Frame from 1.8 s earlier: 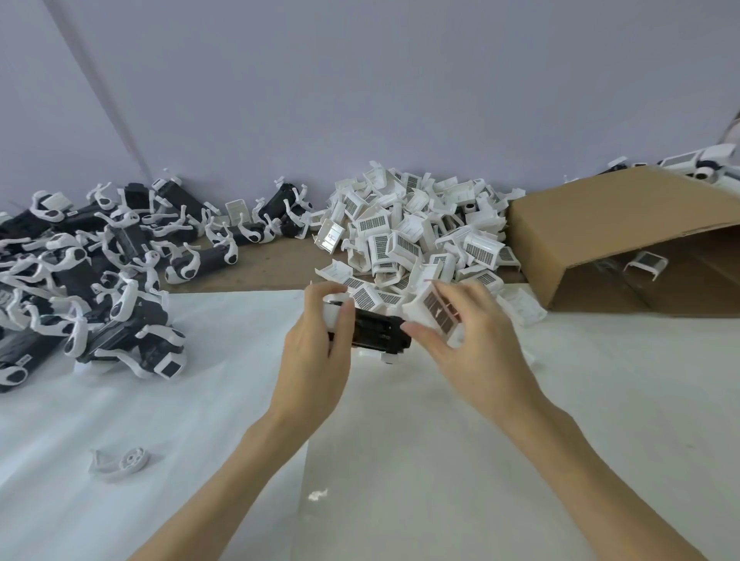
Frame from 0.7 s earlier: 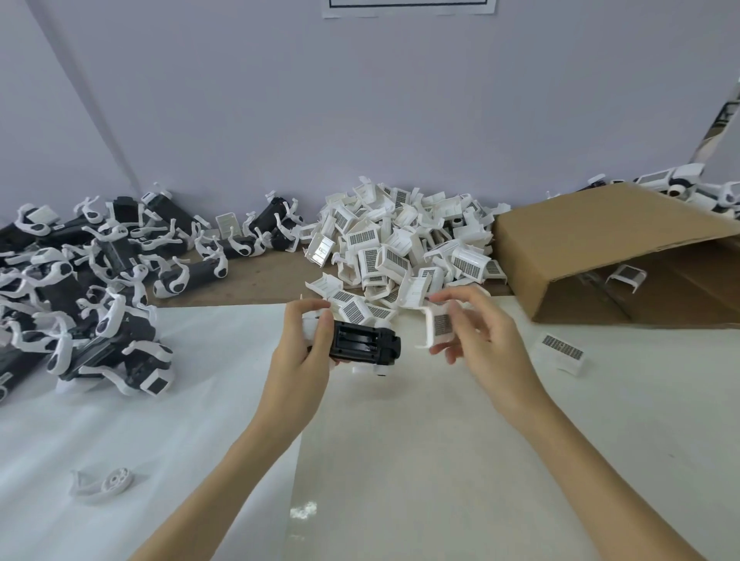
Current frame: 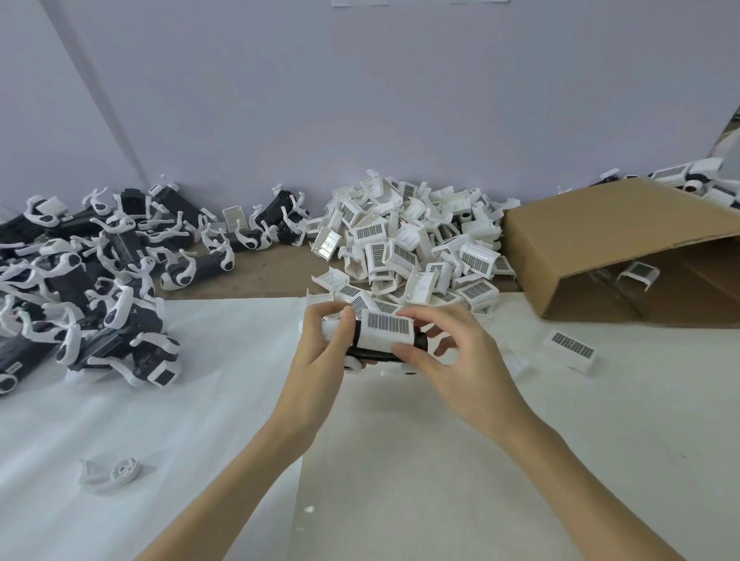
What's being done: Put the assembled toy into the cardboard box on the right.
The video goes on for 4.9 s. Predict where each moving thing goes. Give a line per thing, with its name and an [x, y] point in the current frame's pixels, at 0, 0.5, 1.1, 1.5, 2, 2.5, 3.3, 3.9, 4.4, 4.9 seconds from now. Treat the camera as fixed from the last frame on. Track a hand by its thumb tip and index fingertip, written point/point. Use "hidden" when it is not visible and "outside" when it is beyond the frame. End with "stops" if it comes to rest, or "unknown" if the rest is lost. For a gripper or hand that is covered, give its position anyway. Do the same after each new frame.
black and white toy robot dog body: [376, 345] [383, 346] [392, 349] [389, 350] [395, 369] [383, 358] [384, 353] [387, 357] [383, 348] [399, 361]
white cover with dark grid: [386, 331] [390, 356] [396, 361] [395, 363] [399, 355] [385, 343] [389, 341] [401, 357] [393, 358] [412, 360]
left hand: [346, 307]/[352, 304] [369, 350]/[360, 318] [379, 352]/[370, 321] [375, 349]/[369, 316] [391, 371]/[391, 341] [387, 370]/[377, 334] [389, 362]/[384, 330] [384, 384]/[381, 321] [386, 359]/[371, 307] [399, 399]/[387, 323]
right hand: [394, 350]/[399, 311] [392, 367]/[395, 332] [402, 370]/[408, 350] [396, 356]/[395, 350] [414, 328]/[393, 356] [387, 369]/[389, 338] [390, 371]/[395, 339] [386, 376]/[384, 332] [394, 355]/[389, 328] [411, 345]/[400, 334]

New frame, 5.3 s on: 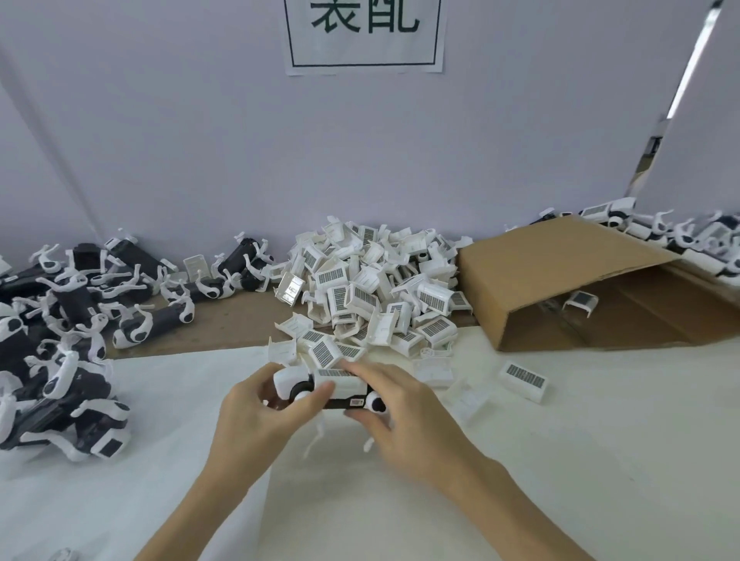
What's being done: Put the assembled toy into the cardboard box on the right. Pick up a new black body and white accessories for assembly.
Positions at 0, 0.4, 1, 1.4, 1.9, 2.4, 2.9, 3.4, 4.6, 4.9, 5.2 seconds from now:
black and white toy robot dog body: [331, 392] [470, 237] hidden hidden hidden hidden hidden hidden hidden hidden hidden
black and white toy robot dog body: [155, 324] [155, 324] [155, 324] [155, 324] [194, 318] [375, 369] [376, 372] [354, 364] [352, 362] [364, 378] [371, 381]
left hand: [324, 388]/[309, 384] [265, 346]/[300, 345] [328, 387]/[335, 402] [234, 317]/[218, 317] [223, 320]/[230, 314] [370, 386]/[381, 373] [348, 367]/[325, 336] [336, 367]/[325, 340] [331, 369]/[321, 326] [385, 404]/[357, 340] [385, 402]/[369, 351]
right hand: [348, 410]/[341, 359] [485, 242]/[464, 255] [435, 330]/[407, 351] [403, 345]/[390, 370] [398, 349]/[386, 377] [407, 334]/[383, 329] [398, 349]/[391, 343] [388, 352]/[376, 343] [369, 389]/[370, 345] [367, 407]/[352, 363] [377, 400]/[358, 359]

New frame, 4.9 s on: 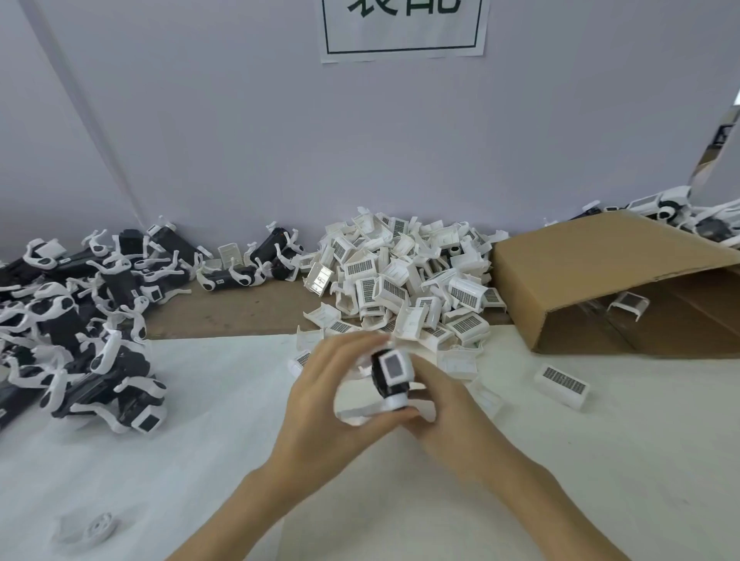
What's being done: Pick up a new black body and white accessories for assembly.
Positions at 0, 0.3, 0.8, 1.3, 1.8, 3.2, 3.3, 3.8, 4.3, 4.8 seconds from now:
black and white toy robot dog body: [392, 375] [399, 378] [379, 377] [372, 376] [382, 373] [397, 370] [386, 363] [371, 365] [374, 356] [393, 380]
left hand: [412, 402]/[385, 335] [412, 400]/[397, 347] [368, 376]/[357, 340] [364, 409]/[355, 334] [358, 351]/[358, 380] [392, 384]/[400, 363] [382, 376]/[383, 352] [377, 385]/[374, 348] [363, 384]/[347, 316] [377, 404]/[358, 321]
right hand: [393, 404]/[379, 357] [403, 397]/[385, 354] [385, 405]/[393, 357] [393, 408]/[394, 343] [402, 366]/[392, 341] [402, 366]/[387, 341] [400, 368]/[386, 352] [394, 363]/[399, 351] [412, 349]/[405, 333] [427, 359]/[415, 379]

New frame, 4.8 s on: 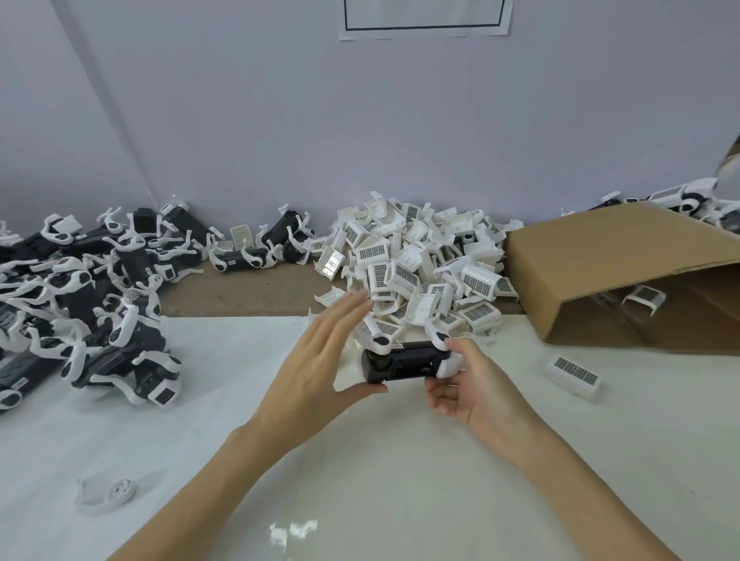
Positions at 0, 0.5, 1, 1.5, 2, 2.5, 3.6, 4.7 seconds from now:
black and white toy robot dog body: [408, 361] [395, 346] [422, 341] [394, 352] [391, 330] [384, 331] [329, 315] [385, 358]
white cover with dark grid: hidden hidden hidden hidden hidden hidden [416, 348] [425, 333]
left hand: [388, 386]/[371, 303] [377, 367]/[360, 309] [396, 374]/[366, 296] [413, 376]/[391, 312] [371, 332]/[364, 303] [353, 326]/[361, 311] [299, 297]/[306, 314] [366, 330]/[364, 338]
right hand: [439, 344]/[426, 363] [420, 346]/[421, 319] [417, 352]/[426, 311] [397, 388]/[398, 324] [406, 362]/[404, 325] [410, 357]/[417, 319] [430, 353]/[428, 334] [431, 338]/[419, 325]

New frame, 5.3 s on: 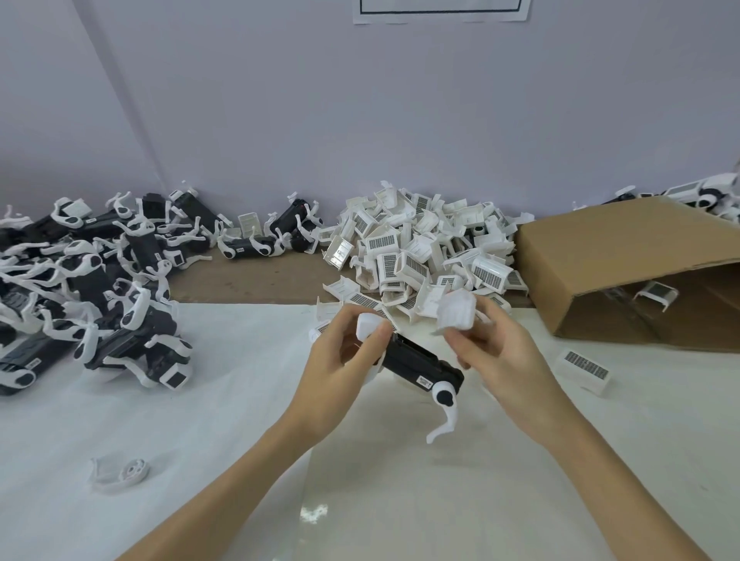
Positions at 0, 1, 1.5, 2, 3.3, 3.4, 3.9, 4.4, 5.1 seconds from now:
black and white toy robot dog body: [410, 360] [407, 354] [415, 359] [400, 339] [404, 361] [399, 347] [404, 355] [406, 348] [391, 341]
white cover with dark grid: [456, 311] [411, 339] [423, 347] [405, 350] [412, 350] [408, 339] [414, 344] [420, 343] [395, 330]
left hand: [387, 322]/[388, 333] [406, 351]/[409, 322] [409, 358]/[407, 317] [391, 342]/[385, 314] [393, 343]/[388, 335] [396, 330]/[379, 334] [403, 338]/[392, 313] [420, 359]/[405, 334] [373, 316]/[372, 304]
right hand: [440, 332]/[442, 304] [407, 367]/[416, 327] [442, 326]/[408, 341] [410, 358]/[415, 325] [430, 333]/[409, 345] [416, 348]/[405, 329] [403, 368]/[409, 328] [419, 367]/[407, 319] [421, 342]/[411, 349]

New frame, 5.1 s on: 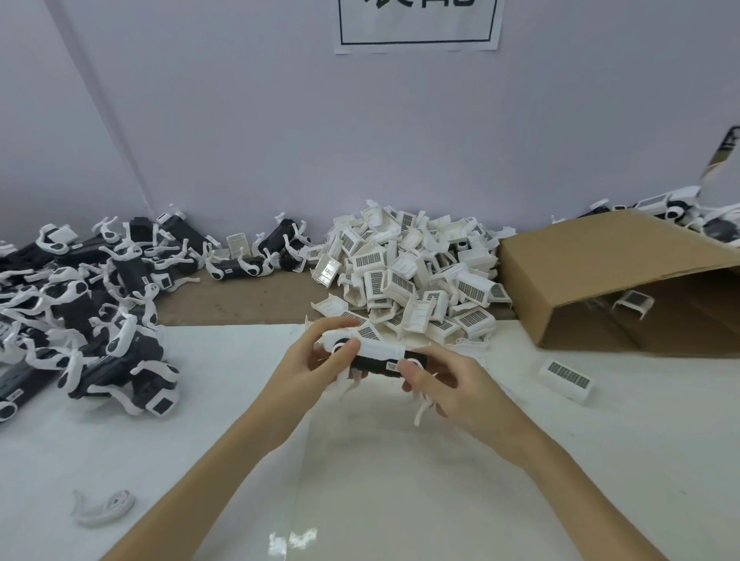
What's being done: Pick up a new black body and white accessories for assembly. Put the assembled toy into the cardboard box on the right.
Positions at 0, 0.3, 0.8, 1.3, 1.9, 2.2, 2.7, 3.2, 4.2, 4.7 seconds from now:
black and white toy robot dog body: [377, 359] [536, 196] hidden hidden hidden hidden hidden hidden hidden hidden
black and white toy robot dog body: [237, 267] [237, 267] [237, 267] [242, 265] [303, 308] [383, 349] [385, 336] [382, 354] [380, 356] [381, 361]
left hand: [359, 335]/[359, 323] [304, 303]/[334, 324] [322, 314]/[332, 325] [278, 285]/[252, 264] [324, 315]/[306, 287] [390, 378]/[372, 327] [337, 338]/[359, 321] [368, 355]/[341, 312] [359, 337]/[370, 345] [391, 382]/[368, 332]
right hand: [406, 360]/[398, 366] [557, 223]/[522, 225] [443, 322]/[426, 334] [423, 326]/[415, 333] [415, 339]/[404, 330] [395, 370]/[381, 326] [414, 336]/[390, 336] [409, 341]/[394, 338] [398, 360]/[393, 332] [391, 389]/[386, 334]

